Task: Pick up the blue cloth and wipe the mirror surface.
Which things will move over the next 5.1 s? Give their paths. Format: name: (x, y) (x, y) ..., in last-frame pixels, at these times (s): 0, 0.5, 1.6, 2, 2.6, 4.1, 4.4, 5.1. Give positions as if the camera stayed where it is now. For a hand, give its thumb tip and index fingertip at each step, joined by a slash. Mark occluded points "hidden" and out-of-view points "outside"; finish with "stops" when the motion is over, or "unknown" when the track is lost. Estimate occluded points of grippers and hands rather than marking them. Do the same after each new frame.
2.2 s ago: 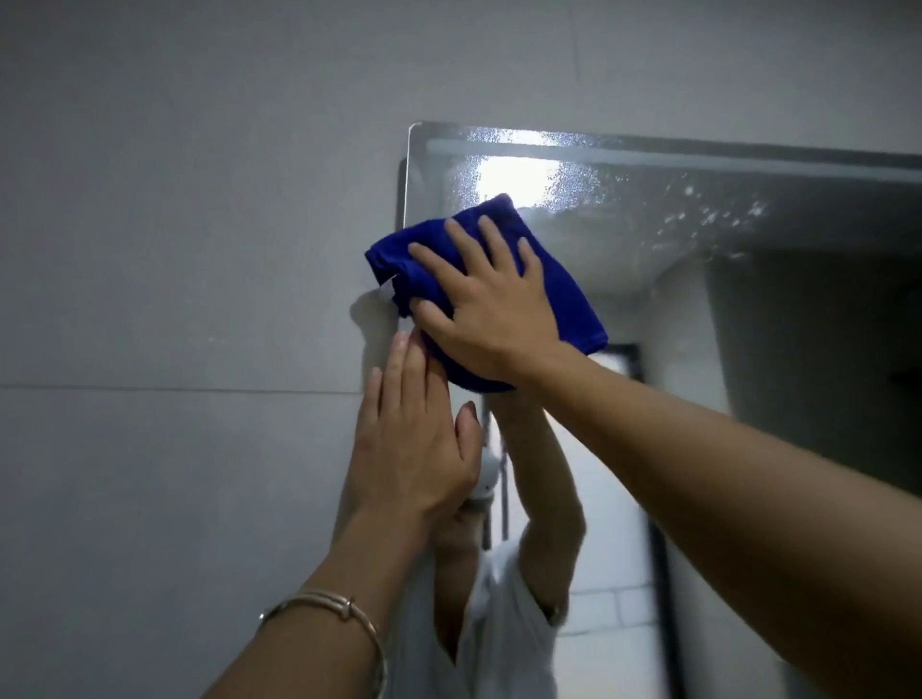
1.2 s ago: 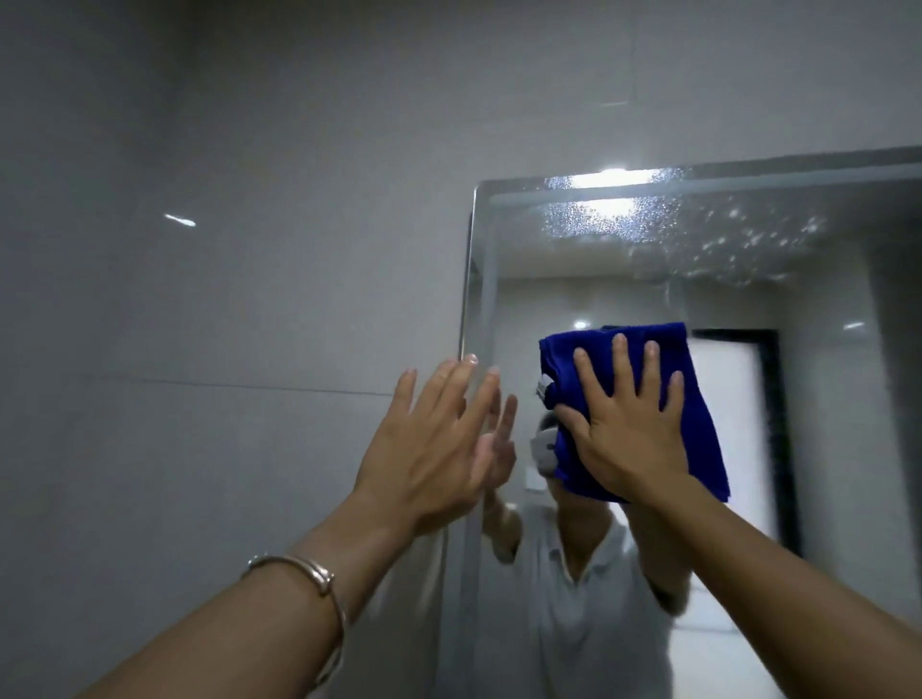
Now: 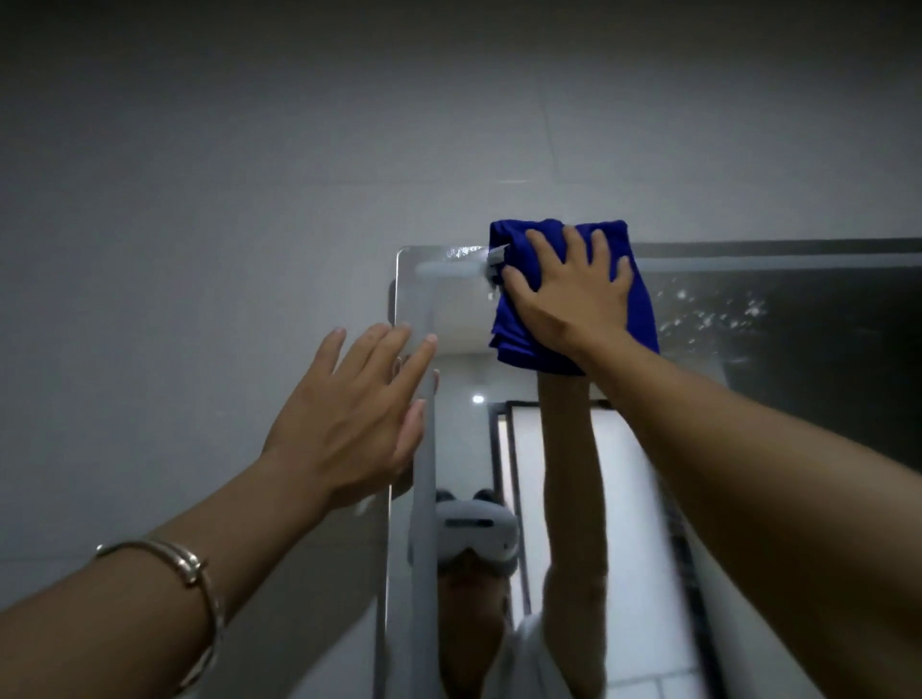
blue cloth: (572, 295) (575, 289) (751, 312) (702, 381) (752, 286) (820, 353) (851, 351) (896, 332)
left hand: (418, 399)/(409, 345) (431, 395)/(415, 334) (586, 434)/(556, 356) (747, 398)/(673, 331) (723, 393)/(674, 328) outside/(869, 396) outside/(907, 392) (885, 394)/(826, 326)
right hand: (517, 266)/(542, 227) (518, 258)/(539, 224) (691, 288)/(712, 247) (657, 392)/(633, 327) (700, 271)/(697, 232) (776, 364)/(762, 303) (819, 375)/(794, 312) (851, 336)/(824, 281)

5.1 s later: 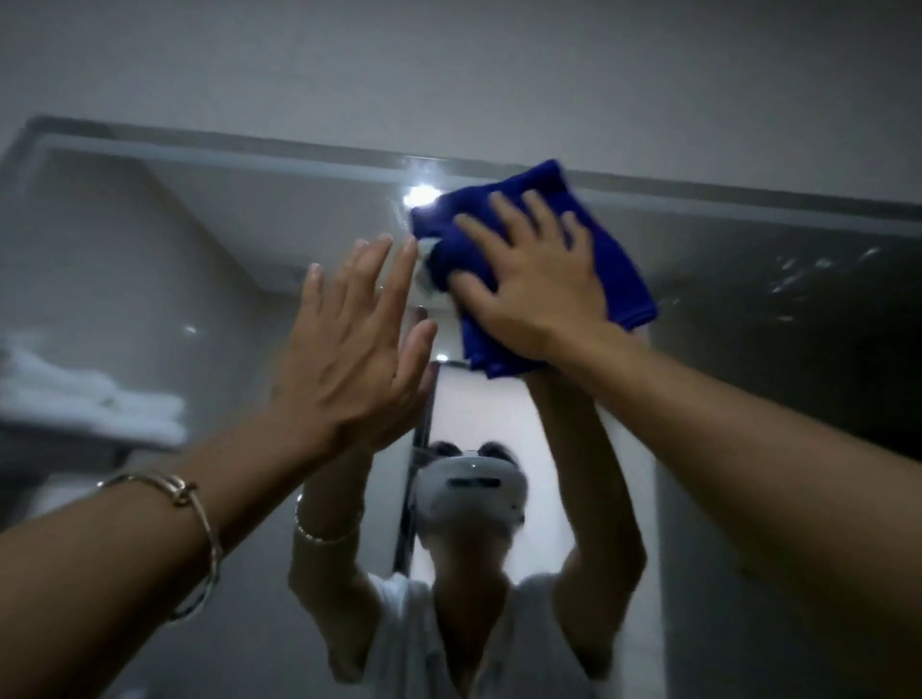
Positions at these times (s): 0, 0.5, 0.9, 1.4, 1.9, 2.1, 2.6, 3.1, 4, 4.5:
blue cloth: (533, 270) (611, 316) (644, 406) (680, 250) (775, 406) (779, 352) (766, 280) (810, 384) (817, 357) outside
left hand: (430, 323)/(404, 242) (535, 311)/(509, 230) (634, 380)/(595, 299) (658, 225)/(640, 170) (729, 418)/(695, 350) (744, 356)/(710, 286) (765, 280)/(752, 205) (777, 383)/(770, 298) (755, 339)/(748, 294) (895, 286)/(842, 211)
right hand: (462, 264)/(467, 201) (539, 323)/(528, 260) (615, 402)/(586, 344) (667, 225)/(664, 176) (772, 411)/(757, 336) (761, 344)/(757, 281) (782, 270)/(788, 218) (768, 350)/(779, 283) (720, 339)/(752, 263) (907, 243)/outside

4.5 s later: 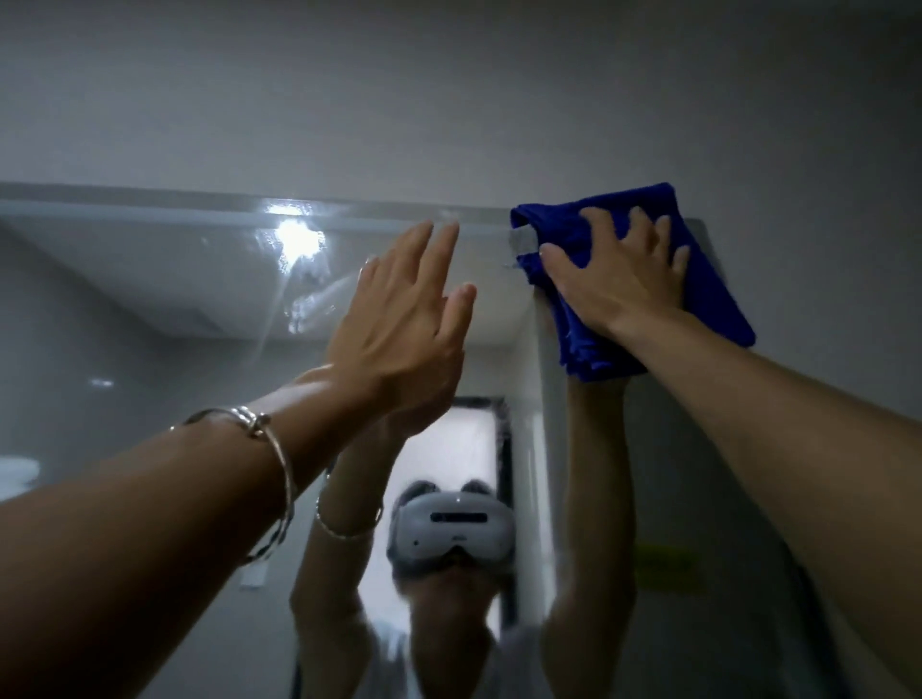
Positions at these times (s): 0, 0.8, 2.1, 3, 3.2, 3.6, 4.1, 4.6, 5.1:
blue cloth: (628, 280) (583, 280) (800, 662) outside outside outside outside (48, 663) outside
left hand: (471, 287)/(445, 217) (438, 267)/(417, 220) outside/(654, 619) outside outside outside outside outside outside
right hand: (550, 246)/(590, 206) (496, 245)/(527, 196) (654, 684)/(673, 560) outside outside outside outside outside/(57, 517) outside

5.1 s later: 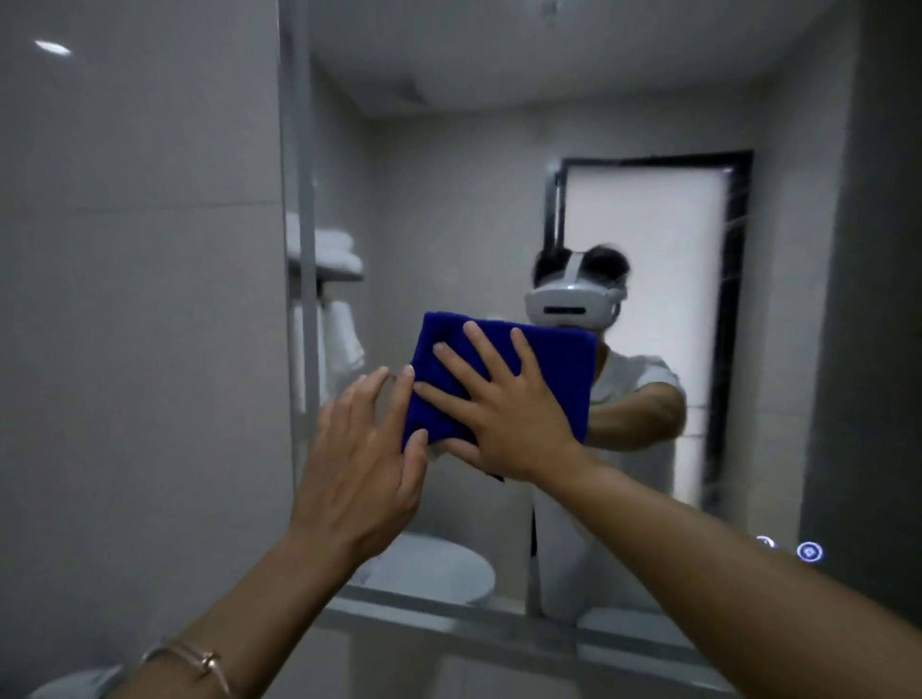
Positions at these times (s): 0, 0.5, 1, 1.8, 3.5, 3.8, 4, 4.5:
blue cloth: (501, 392) (362, 532) (398, 443) (534, 454) outside outside outside outside
left hand: (421, 427)/(404, 369) (237, 521)/(239, 472) (297, 530)/(294, 467) (455, 568)/(461, 494) outside/(422, 686) outside outside outside
right hand: (445, 437)/(431, 377) (330, 576)/(307, 528) (349, 485)/(342, 430) (480, 485)/(476, 427) outside outside outside outside

